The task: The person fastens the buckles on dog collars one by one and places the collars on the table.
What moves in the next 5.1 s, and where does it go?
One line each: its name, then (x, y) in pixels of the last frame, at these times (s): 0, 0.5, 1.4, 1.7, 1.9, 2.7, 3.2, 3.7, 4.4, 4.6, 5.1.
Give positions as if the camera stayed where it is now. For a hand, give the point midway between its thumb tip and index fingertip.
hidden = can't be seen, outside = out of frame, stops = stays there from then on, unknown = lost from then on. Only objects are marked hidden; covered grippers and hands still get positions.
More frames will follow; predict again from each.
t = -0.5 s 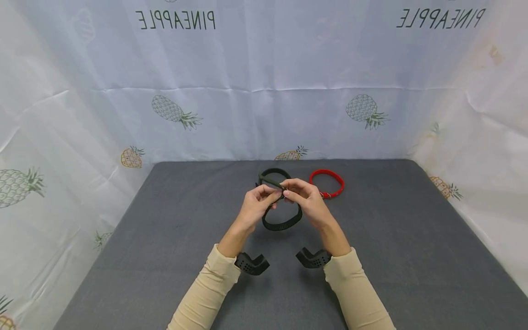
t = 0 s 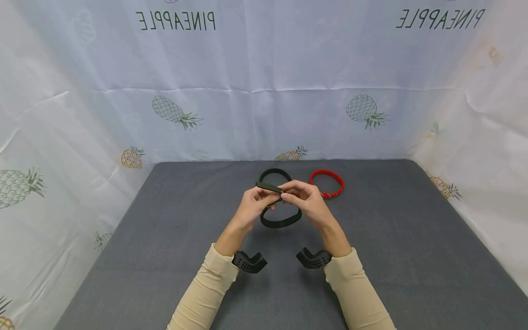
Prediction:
right hand: (281, 194) (289, 187) (293, 184) (295, 180) (292, 182) (290, 191) stops

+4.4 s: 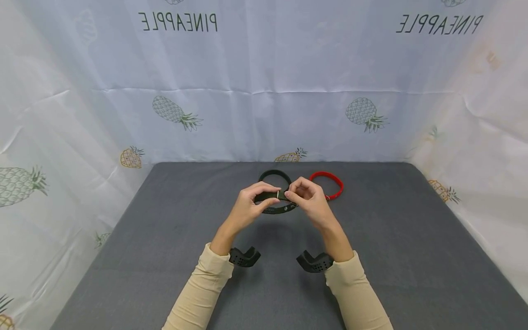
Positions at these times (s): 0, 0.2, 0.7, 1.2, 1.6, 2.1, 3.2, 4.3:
olive green dog collar: (276, 201) (276, 202) (275, 203) (276, 203) (277, 204) (277, 203) (273, 196) (259, 188)
left hand: (279, 199) (280, 199) (277, 196) (277, 197) (278, 198) (278, 198) (269, 190) (224, 184)
right hand: (289, 195) (287, 195) (287, 196) (288, 198) (289, 199) (287, 198) (291, 196) (273, 190)

